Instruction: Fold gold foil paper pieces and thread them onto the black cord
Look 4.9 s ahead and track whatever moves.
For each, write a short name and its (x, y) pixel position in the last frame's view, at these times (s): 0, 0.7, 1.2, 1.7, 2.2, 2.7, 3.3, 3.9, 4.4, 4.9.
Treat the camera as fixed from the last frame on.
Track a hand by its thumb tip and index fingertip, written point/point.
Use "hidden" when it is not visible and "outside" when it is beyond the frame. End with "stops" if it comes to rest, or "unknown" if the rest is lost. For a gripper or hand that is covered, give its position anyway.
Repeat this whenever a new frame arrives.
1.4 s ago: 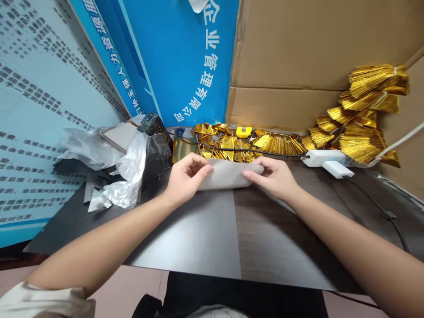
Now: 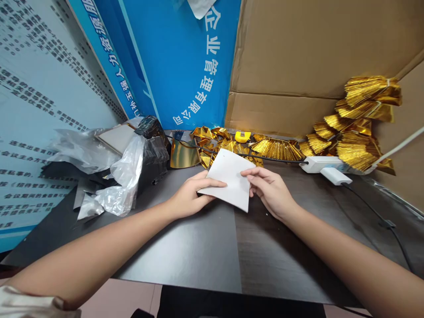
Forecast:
gold foil sheet with white backing: (229, 179) (230, 181) (227, 195) (225, 197) (224, 200) (222, 203) stops
left hand: (216, 193)/(227, 188) (220, 189)/(214, 159) (227, 190)/(228, 190) (231, 196)/(230, 191) (228, 192)/(229, 193) (226, 188)/(226, 190) (226, 188)/(225, 193) (224, 186)/(216, 197) (223, 187)/(214, 197) (221, 184)/(214, 194)
right hand: (245, 176)/(240, 171) (234, 188)/(236, 187) (231, 185)/(236, 170) (229, 190)/(231, 175) (227, 193)/(227, 178) (225, 196)/(225, 179) (229, 187)/(232, 191) (228, 188)/(231, 194) (230, 185)/(230, 195) (224, 195)/(223, 195)

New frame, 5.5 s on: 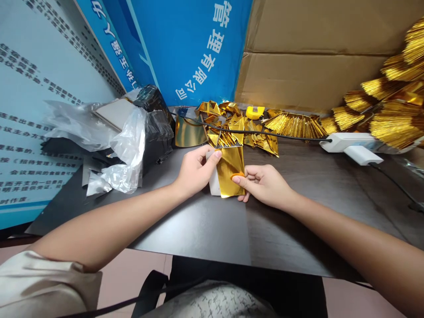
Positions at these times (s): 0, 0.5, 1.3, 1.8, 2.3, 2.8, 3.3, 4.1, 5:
gold foil sheet with white backing: (227, 171) (227, 172) (226, 190) (229, 192) (229, 185) (231, 181) (233, 180) (237, 180) (233, 181)
left hand: (224, 153)/(217, 163) (227, 151)/(218, 163) (225, 171)/(227, 163) (241, 197)/(241, 189) (242, 224)/(241, 217) (238, 196)/(229, 192) (226, 193)/(216, 174) (218, 188)/(228, 190) (224, 211)/(240, 197)
right hand: (229, 179)/(239, 187) (232, 175)/(245, 189) (236, 177)/(243, 176) (238, 176)/(237, 175) (236, 179)/(237, 179) (243, 180)/(252, 181) (243, 186)/(242, 171) (256, 185)/(250, 188) (241, 192)/(230, 176)

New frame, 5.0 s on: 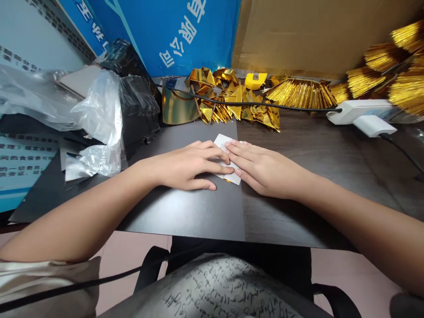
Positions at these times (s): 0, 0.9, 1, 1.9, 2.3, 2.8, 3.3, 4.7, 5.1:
left hand: (217, 190)/(234, 176) (213, 191)/(230, 180) (213, 191)/(230, 181) stops
right hand: (235, 171)/(224, 154) (238, 174)/(226, 153) (238, 175)/(226, 153) (237, 174)/(227, 153) (238, 169)/(232, 146) (232, 170)/(222, 148) (232, 170)/(222, 151) (234, 170)/(223, 146) (236, 169)/(233, 164)

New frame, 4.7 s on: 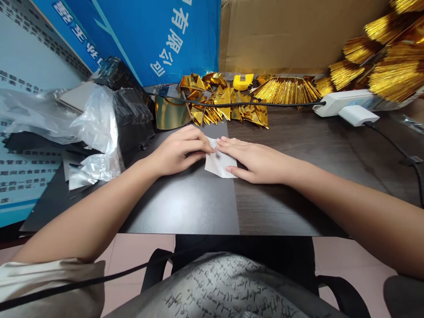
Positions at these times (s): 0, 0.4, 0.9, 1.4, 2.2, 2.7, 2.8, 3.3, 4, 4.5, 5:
left hand: (208, 155)/(215, 154) (221, 166)/(226, 162) (217, 183)/(228, 172) (215, 185)/(229, 172) (214, 186)/(229, 173) (212, 186)/(227, 174) (212, 186)/(227, 174) (213, 186)/(227, 175) (211, 178)/(221, 171) (210, 197)/(215, 188) (208, 172)/(214, 169)
right hand: (227, 169)/(215, 147) (228, 168)/(226, 162) (231, 166)/(224, 160) (231, 169)/(224, 153) (230, 170)/(218, 156) (231, 167)/(218, 153) (230, 165)/(219, 153) (226, 163)/(220, 151) (226, 171)/(217, 150) stops

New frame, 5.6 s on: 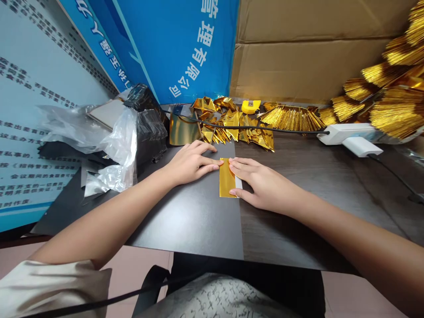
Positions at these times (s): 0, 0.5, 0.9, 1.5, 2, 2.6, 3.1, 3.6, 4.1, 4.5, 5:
gold foil sheet with white backing: (229, 178) (230, 178) (233, 186) (222, 182) (221, 183) (227, 193) (226, 193) stops
left hand: (217, 168)/(221, 163) (217, 167)/(224, 158) (221, 196)/(227, 186) (218, 181)/(213, 174) (215, 180)/(211, 172) (219, 178)/(217, 179) (214, 181)/(218, 182) (210, 187)/(221, 185) (209, 189)/(215, 181) (207, 187)/(215, 187) (204, 184)/(214, 188)
right hand: (232, 189)/(227, 166) (232, 189)/(227, 166) (237, 197)/(226, 173) (233, 186)/(241, 188) (229, 186)/(225, 182) (227, 189)/(222, 188) (228, 188)/(221, 186) (227, 188)/(220, 182) (226, 187)/(220, 185) (230, 188)/(219, 185) (230, 193)/(216, 187)

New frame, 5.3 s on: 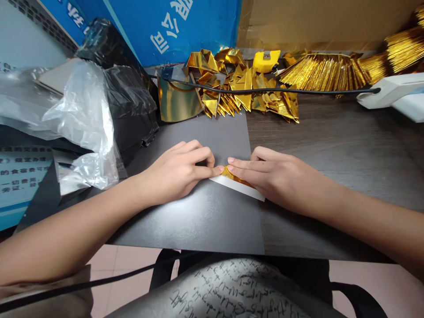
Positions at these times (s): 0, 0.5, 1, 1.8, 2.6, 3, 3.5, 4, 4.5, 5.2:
gold foil sheet with white backing: (235, 181) (234, 181) (235, 181) (235, 182) (234, 181) (235, 181) (237, 180) (237, 180) (238, 181) (239, 194)
left hand: (208, 170)/(222, 174) (211, 172)/(220, 173) (208, 171)/(219, 173) (211, 171)/(216, 174) (205, 173)/(211, 177) (216, 190)/(221, 172) (219, 195)/(220, 171) (218, 196)/(221, 172) (219, 196)/(220, 173) (213, 184)/(217, 170)
right hand: (245, 179)/(224, 174) (248, 177)/(225, 174) (247, 176)/(225, 177) (245, 175)/(228, 178) (244, 178)/(220, 176) (244, 179)/(221, 175) (248, 175)/(230, 166) (250, 175)/(233, 165) (249, 179)/(228, 169) (246, 187)/(230, 180)

